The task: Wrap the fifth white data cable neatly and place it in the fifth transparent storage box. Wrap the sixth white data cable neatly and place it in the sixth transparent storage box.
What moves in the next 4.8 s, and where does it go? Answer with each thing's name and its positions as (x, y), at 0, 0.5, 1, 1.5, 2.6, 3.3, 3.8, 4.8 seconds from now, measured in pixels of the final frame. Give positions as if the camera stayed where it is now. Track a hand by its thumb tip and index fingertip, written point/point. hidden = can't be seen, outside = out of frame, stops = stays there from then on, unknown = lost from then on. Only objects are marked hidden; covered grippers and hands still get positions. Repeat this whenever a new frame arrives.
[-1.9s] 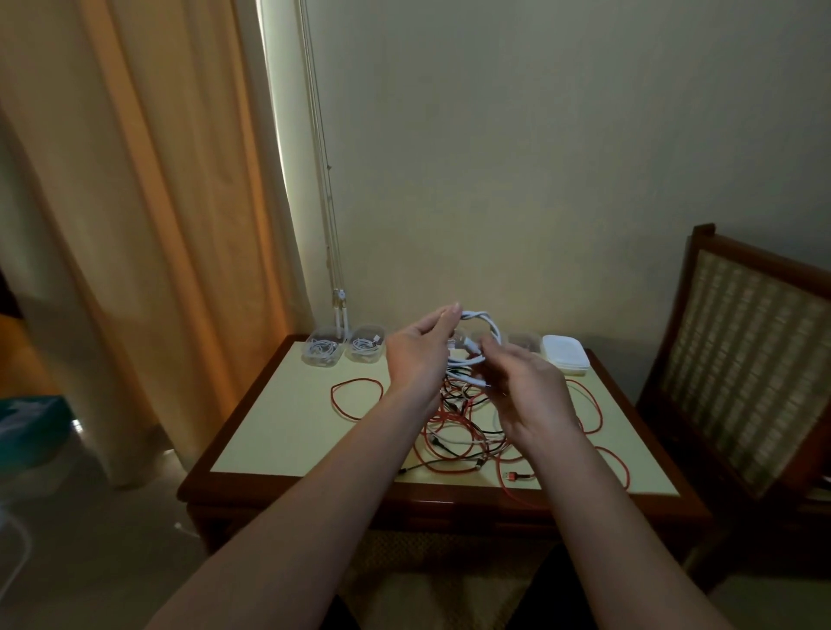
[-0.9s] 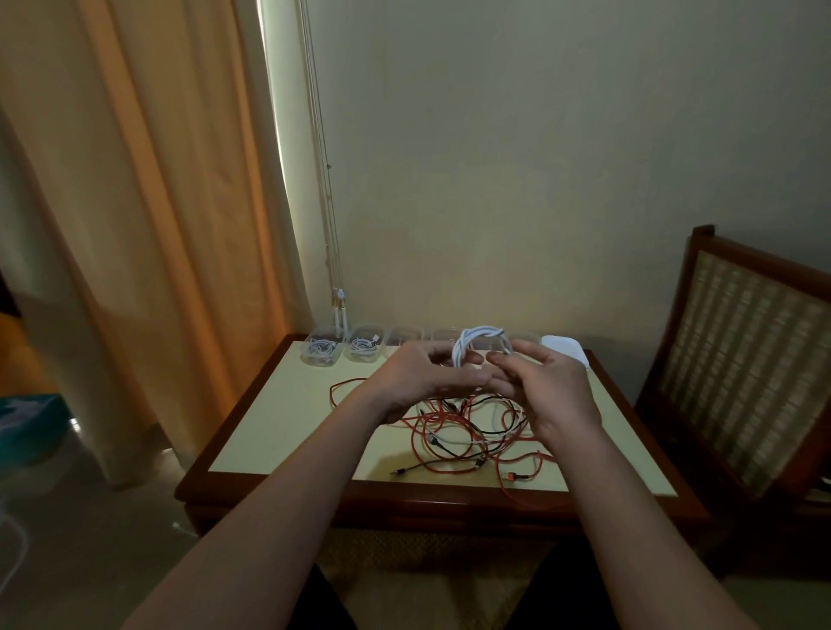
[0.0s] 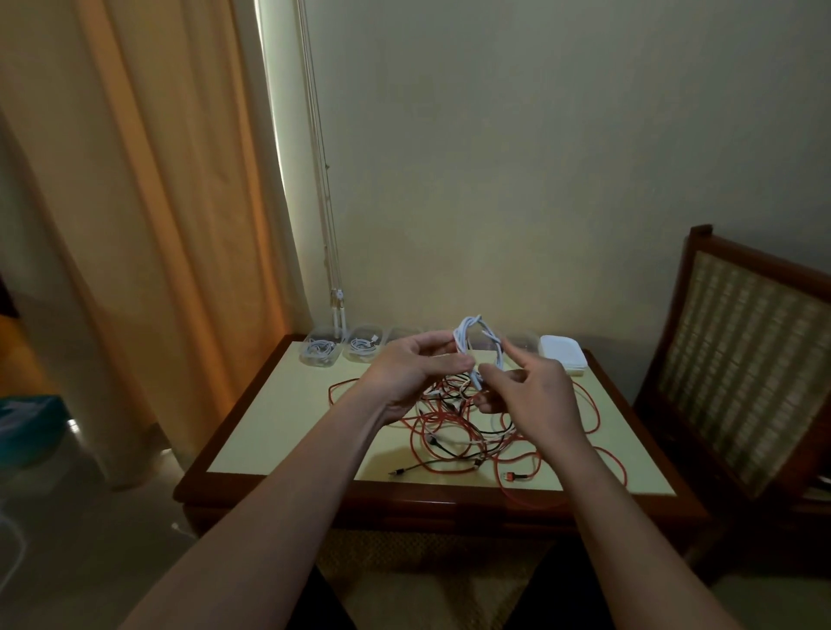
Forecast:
white data cable: (478, 347) (477, 336) (461, 336) (452, 336) (406, 339) (401, 346) (407, 342) (407, 342)
white data cable: (457, 418) (457, 418) (457, 418) (457, 418) (457, 418) (457, 418) (457, 418) (509, 404)
left hand: (470, 367)/(467, 343) (467, 347)/(461, 354) (460, 346)/(452, 351) (459, 354)/(449, 315) (379, 392)/(358, 372) (381, 387)/(364, 364) (385, 387)/(368, 369) (436, 400)/(436, 389)
right hand: (483, 364)/(496, 331) (485, 354)/(514, 322) (469, 356)/(498, 323) (470, 347)/(481, 323) (414, 339)/(418, 338) (400, 340)/(407, 333) (445, 361)/(445, 354) (499, 351)/(493, 359)

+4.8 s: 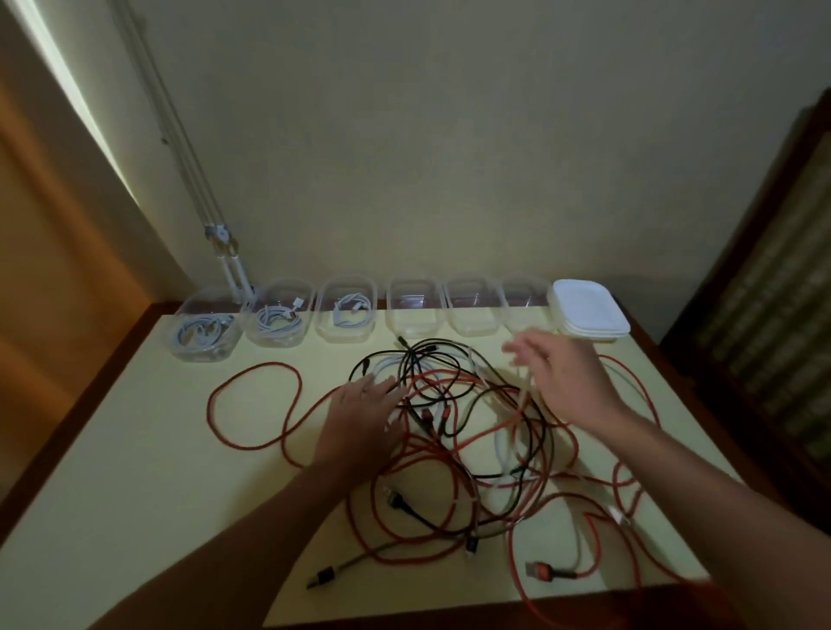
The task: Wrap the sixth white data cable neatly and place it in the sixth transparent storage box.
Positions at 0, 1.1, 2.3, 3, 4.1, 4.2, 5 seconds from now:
white data cable: (517, 403) (513, 182) (525, 227) (552, 246) (565, 260) (566, 268) (467, 205)
tangle of red and black cables: (448, 448) (472, 439) (466, 446) (463, 440) (462, 455) stops
left hand: (402, 426)/(400, 397) (504, 235)/(493, 260) (541, 262)/(531, 290) (523, 254)/(503, 275) (566, 360)/(536, 373) (551, 348)/(525, 375) (499, 90)/(508, 137)
right hand: (514, 341)/(502, 354) (684, 72)/(639, 129) (515, 228)/(530, 243) (580, 169)/(579, 231) (590, 20)/(621, 55) (589, 67)/(614, 97) (455, 332)/(471, 357)

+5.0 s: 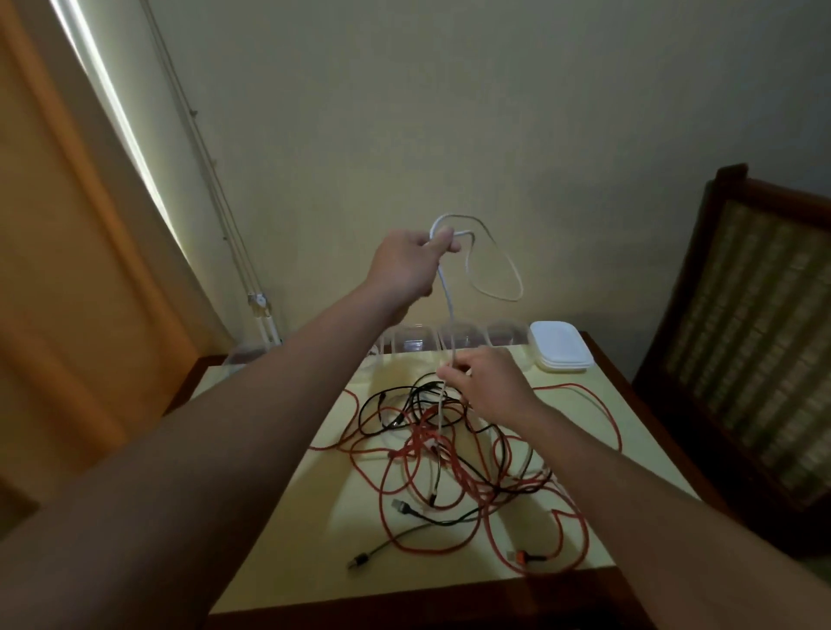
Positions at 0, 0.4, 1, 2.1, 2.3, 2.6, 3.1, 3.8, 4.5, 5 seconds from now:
white data cable: (448, 273) (464, 281) (498, 352) (500, 453) (528, 459) (538, 450) (518, 492) (506, 521) (572, 593) (324, 355)
left hand: (449, 223)/(459, 246) (410, 216)/(430, 266) (483, 406)/(474, 387) (444, 320)/(468, 263) (449, 305)/(488, 225) (310, 261)/(350, 161) (289, 279)/(241, 172) (439, 409)/(521, 364) (561, 408)/(617, 489) (133, 256)/(217, 211)
right hand: (438, 369)/(450, 387) (469, 307)/(485, 324) (509, 309)/(514, 336) (539, 421)/(564, 427) (560, 366)/(517, 372) (560, 428)/(513, 485) (581, 450)/(565, 507) (638, 422)/(608, 481) (626, 375)/(594, 536) (657, 471)/(637, 476)

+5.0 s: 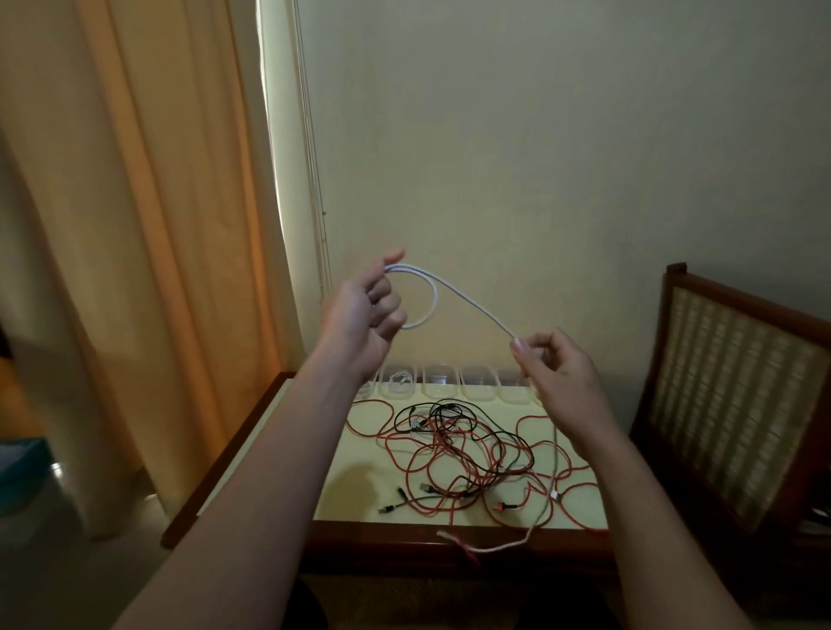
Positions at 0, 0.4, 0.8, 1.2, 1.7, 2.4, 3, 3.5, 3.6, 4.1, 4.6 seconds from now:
white data cable: (422, 294) (406, 290) (473, 333) (473, 346) (476, 347) (468, 336) (406, 309) (465, 339) (474, 345) (479, 349) (479, 353)
left hand: (385, 264)/(406, 256) (370, 267)/(382, 253) (462, 308)/(476, 298) (477, 299)/(491, 305) (470, 299)/(493, 302) (460, 292)/(480, 292) (387, 288)/(399, 268) (460, 305)/(472, 296) (472, 316)/(488, 324) (475, 309)/(496, 310) (480, 309)/(491, 314)
right hand: (515, 340)/(515, 350) (499, 355)/(499, 373) (488, 311)/(485, 337) (494, 300)/(479, 355) (496, 297)/(466, 322) (495, 297)/(482, 341) (519, 334)/(517, 347) (492, 320)/(493, 363) (490, 314)/(487, 354) (501, 302)/(472, 341) (499, 306)/(493, 351)

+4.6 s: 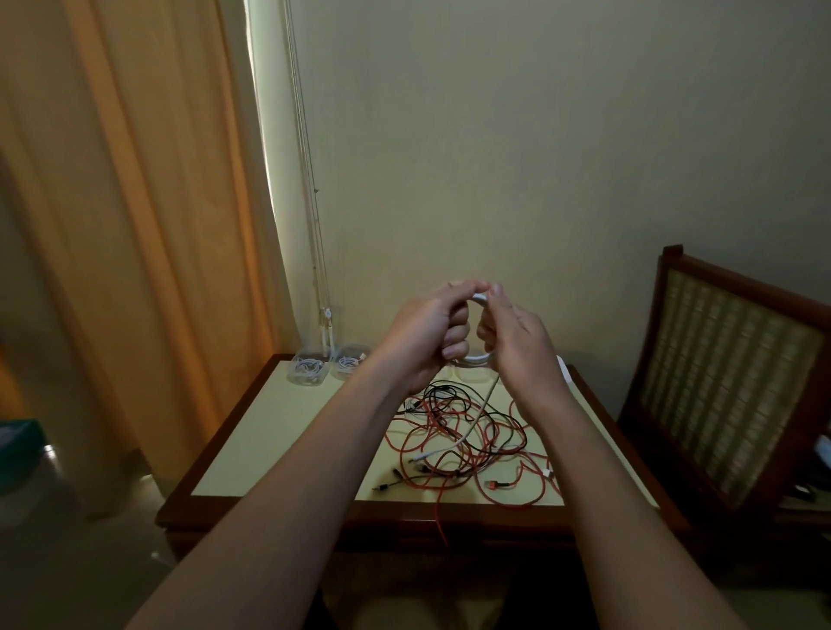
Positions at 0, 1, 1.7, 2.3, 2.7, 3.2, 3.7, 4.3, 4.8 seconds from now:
white data cable: (474, 331) (426, 294) (451, 321) (472, 337) (460, 335) (454, 334) (420, 317) (452, 331) (454, 326)
left hand: (476, 287)/(487, 291) (406, 249)/(422, 250) (438, 285)/(449, 282) (466, 302)/(477, 302) (468, 301)/(470, 308) (469, 300)/(474, 305) (428, 269)/(438, 276) (437, 295)/(444, 290) (438, 289)/(445, 286)
right hand: (495, 283)/(488, 330) (510, 323)/(499, 338) (500, 342)/(499, 341) (488, 338)/(487, 333) (455, 339)/(441, 345) (466, 357)/(459, 343) (507, 399)/(502, 402) (491, 370)/(487, 366) (450, 353)/(449, 336)

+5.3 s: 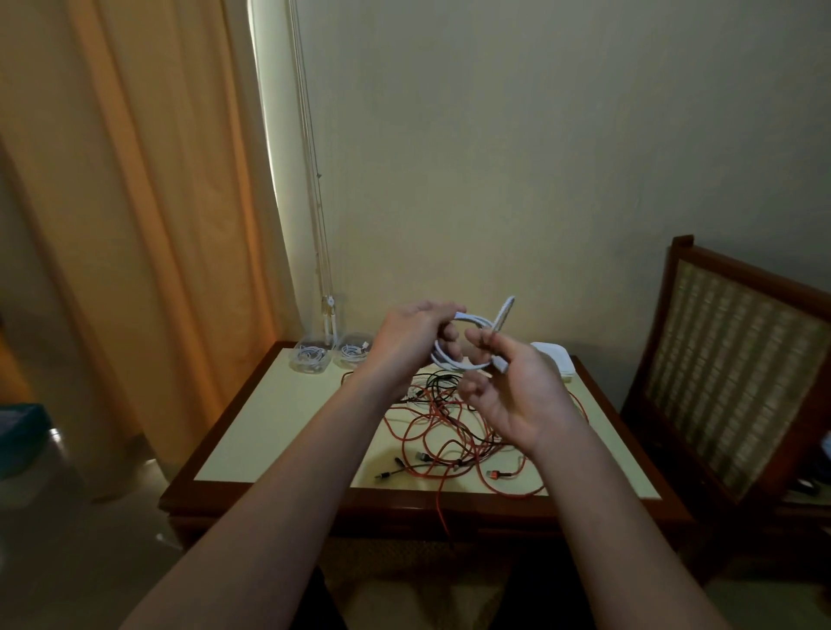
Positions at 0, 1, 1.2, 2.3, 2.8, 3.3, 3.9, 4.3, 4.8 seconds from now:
white data cable: (465, 340) (418, 330) (415, 332) (453, 328) (448, 328) (459, 365) (456, 370) (436, 369) (411, 351)
left hand: (453, 309)/(464, 313) (399, 300)/(415, 285) (398, 306)/(413, 287) (439, 298)/(447, 293) (434, 303)/(444, 307) (445, 340)/(454, 344) (441, 334)/(457, 341) (428, 325)/(423, 332) (402, 309)/(395, 314)
right hand: (476, 338)/(462, 337) (497, 404)/(490, 414) (503, 414)/(496, 423) (488, 363)/(483, 351) (448, 347)/(437, 334) (473, 378)/(452, 365) (449, 375)/(441, 377) (449, 381)/(440, 390) (480, 404)/(467, 422)

